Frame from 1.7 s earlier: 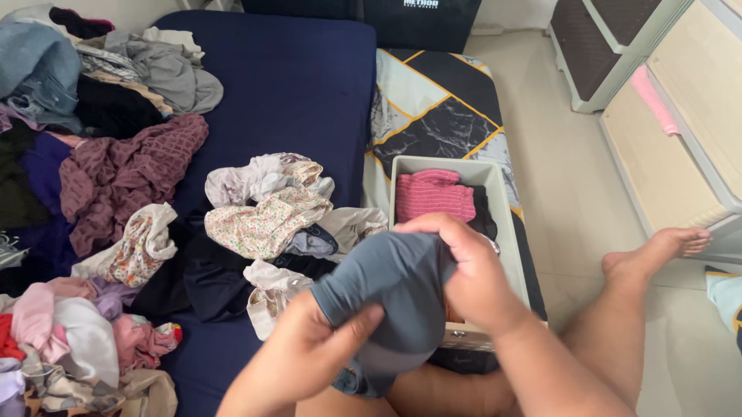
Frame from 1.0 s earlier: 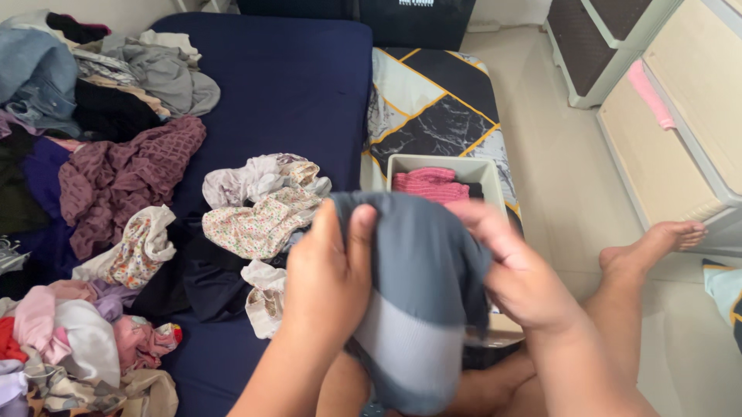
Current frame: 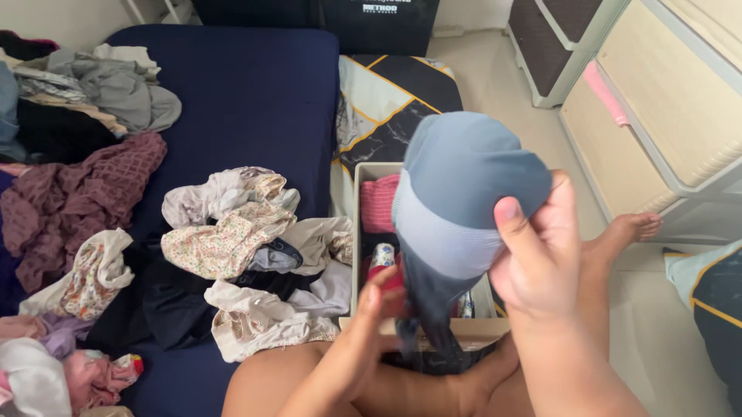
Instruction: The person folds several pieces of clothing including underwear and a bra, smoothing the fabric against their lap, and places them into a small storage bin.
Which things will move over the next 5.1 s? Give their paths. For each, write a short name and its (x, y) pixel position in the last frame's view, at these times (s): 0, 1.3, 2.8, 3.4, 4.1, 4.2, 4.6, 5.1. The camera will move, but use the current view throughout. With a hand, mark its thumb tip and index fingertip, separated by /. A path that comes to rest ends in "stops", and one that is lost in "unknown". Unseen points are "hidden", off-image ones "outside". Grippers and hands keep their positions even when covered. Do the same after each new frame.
gray-blue padded bra: (464, 214) (397, 241) (425, 173) (433, 208) stops
floral print underwear: (225, 241) (225, 241) (225, 241) (225, 241) (225, 241) (225, 241) (229, 235) (297, 207)
left hand: (369, 289)/(394, 271) (390, 245)/(392, 227) (453, 173)/(449, 138) (319, 198)/(302, 163) (342, 184)/(309, 136) (303, 196)/(279, 171) (285, 262)/(264, 223) (253, 224)/(266, 220)
right hand: (508, 203)/(516, 181) (416, 242)/(414, 206) (430, 155)/(447, 136) (355, 186)/(359, 170) (301, 251)/(292, 235) (300, 255)/(295, 243) (294, 215)/(291, 215) (368, 102)/(359, 97)

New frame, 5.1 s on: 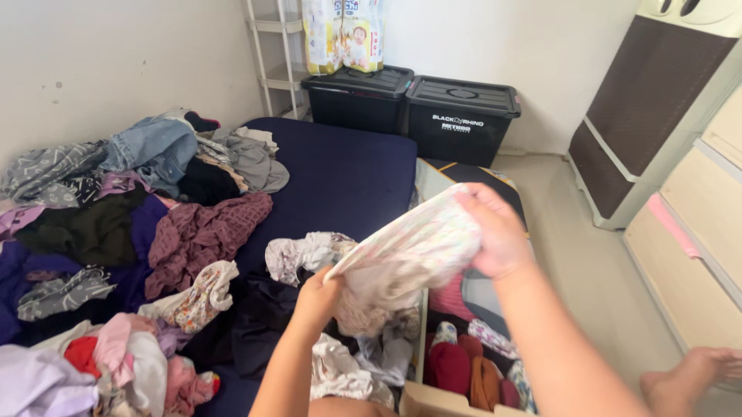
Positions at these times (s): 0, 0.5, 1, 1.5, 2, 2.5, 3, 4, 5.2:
floral print underwear: (400, 261) (419, 396) (392, 414) outside outside (462, 400) (399, 345) outside outside
left hand: (343, 274)/(351, 273) (391, 315)/(402, 309) (396, 306)/(400, 299) (431, 375)/(427, 359) (443, 402)/(436, 380) (331, 312)/(345, 309) (292, 259)/(286, 262) outside outside
right hand: (461, 196)/(455, 192) (456, 352)/(458, 314) (390, 406)/(390, 365) (427, 407)/(420, 404) (510, 372)/(508, 376) (569, 338)/(560, 320) (511, 266)/(519, 265) outside outside

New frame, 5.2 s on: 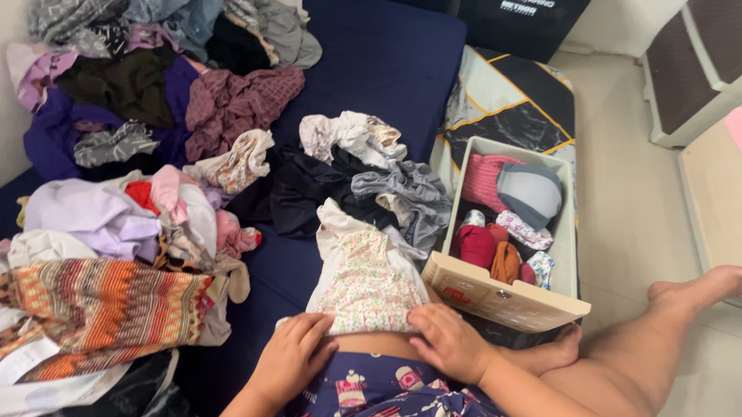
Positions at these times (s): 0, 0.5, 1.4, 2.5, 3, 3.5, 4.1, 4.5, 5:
floral print underwear: (366, 290) (369, 296) (365, 294) (366, 283) (376, 304) (384, 309) (394, 261) (445, 234) (494, 207)
left hand: (328, 345)/(329, 319) (330, 321)/(324, 320) (332, 331)/(327, 319) (326, 324)/(324, 300) (312, 316)/(332, 297) (376, 300)/(372, 284) (378, 249)/(390, 255) (426, 239)/(426, 211) (477, 195)/(469, 195)
right hand: (418, 341)/(412, 320) (419, 311)/(415, 306) (406, 318)/(401, 301) (414, 293)/(408, 282) (413, 276)/(412, 275) (413, 291)/(398, 280) (398, 296)/(392, 266) (474, 219)/(472, 227) (496, 221)/(509, 189)

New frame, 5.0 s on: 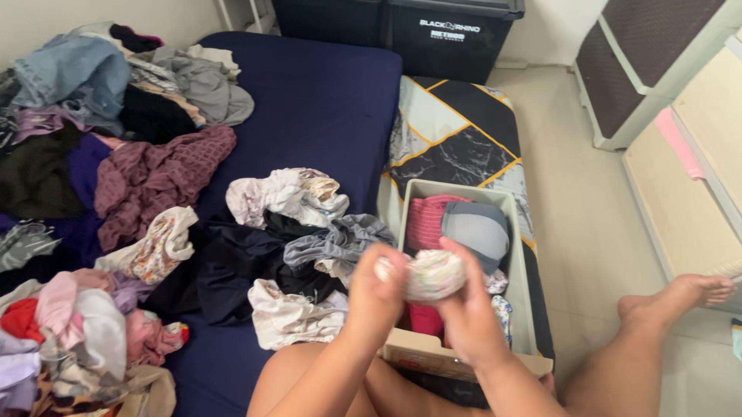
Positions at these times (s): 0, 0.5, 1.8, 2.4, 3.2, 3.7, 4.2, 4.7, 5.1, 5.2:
floral print underwear: (429, 276) (452, 292) (485, 272) (485, 284) (498, 311) (510, 332) (503, 326) stops
floral underwear with white lining: (293, 317) (293, 317) (293, 317) (293, 317) (293, 317) (293, 317) (288, 308) (301, 308) (308, 329) (308, 326)
left hand: (409, 263)/(402, 263) (422, 268)/(431, 262) (457, 269)/(458, 260) (459, 288)/(457, 284) (471, 311)/(492, 313) (379, 318)/(375, 308) (331, 340)/(321, 324) (273, 273)/(290, 258) (254, 343)/(253, 310) (236, 333)/(220, 302)
right hand: (431, 294)/(442, 253) (447, 303)/(460, 295) (513, 261)/(495, 255) (519, 264)/(503, 260) (490, 249)/(485, 252) (489, 282)/(490, 280) (366, 323)/(368, 316) (324, 332)/(324, 287) (385, 241)/(363, 232) (394, 237)/(369, 227)

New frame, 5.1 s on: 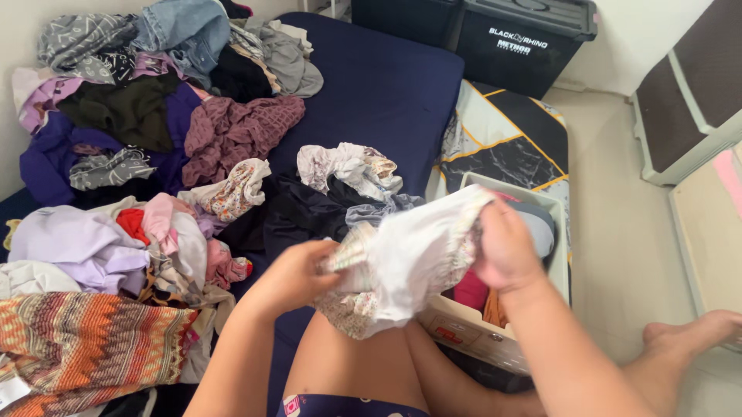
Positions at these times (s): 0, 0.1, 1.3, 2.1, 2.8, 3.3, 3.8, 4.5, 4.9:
floral underwear with white lining: (400, 262) (404, 259) (386, 265) (384, 267) (394, 248) (349, 226) (333, 265) (343, 362) (350, 350)
left hand: (341, 271)/(341, 246) (328, 259)/(321, 231) (264, 203)/(290, 204) (288, 269)/(265, 265) (290, 197)/(280, 186) (272, 192)/(254, 194) (230, 250)/(235, 240) outside/(302, 399) (296, 385)/(304, 378)
right hand: (470, 207)/(452, 196) (482, 203)/(462, 191) (510, 351)/(497, 335) (487, 275)/(474, 265) (503, 202)/(506, 198) (485, 195)/(488, 188) (473, 242)/(471, 235) (424, 397)/(417, 381) (430, 379)/(422, 368)

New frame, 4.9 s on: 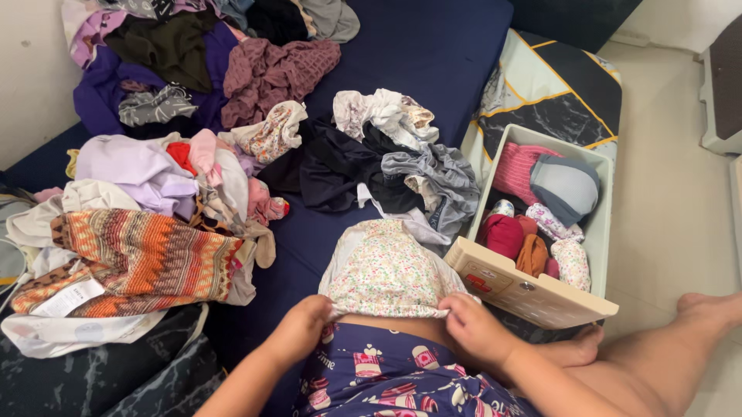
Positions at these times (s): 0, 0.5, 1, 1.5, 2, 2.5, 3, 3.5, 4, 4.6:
floral underwear with white lining: (386, 273) (389, 274) (388, 273) (384, 275) (382, 271) (386, 269) (383, 269) (393, 275) (396, 290) (386, 304)
left hand: (326, 312)/(333, 307) (332, 309)/(335, 296) (341, 296)/(337, 301) (339, 321)/(345, 307) (342, 293)/(339, 293) (347, 284)/(346, 288) (351, 307)/(347, 286) (331, 277)/(342, 282) (355, 259)/(367, 241) (367, 301)/(361, 287)
right hand: (452, 318)/(445, 308) (444, 316)/(438, 301) (447, 302)/(442, 294) (435, 325)/(425, 304) (428, 291)/(428, 281) (433, 283)/(429, 278) (429, 302)/(421, 278) (446, 255)/(442, 253) (419, 276)/(417, 275) (414, 276)/(414, 264)

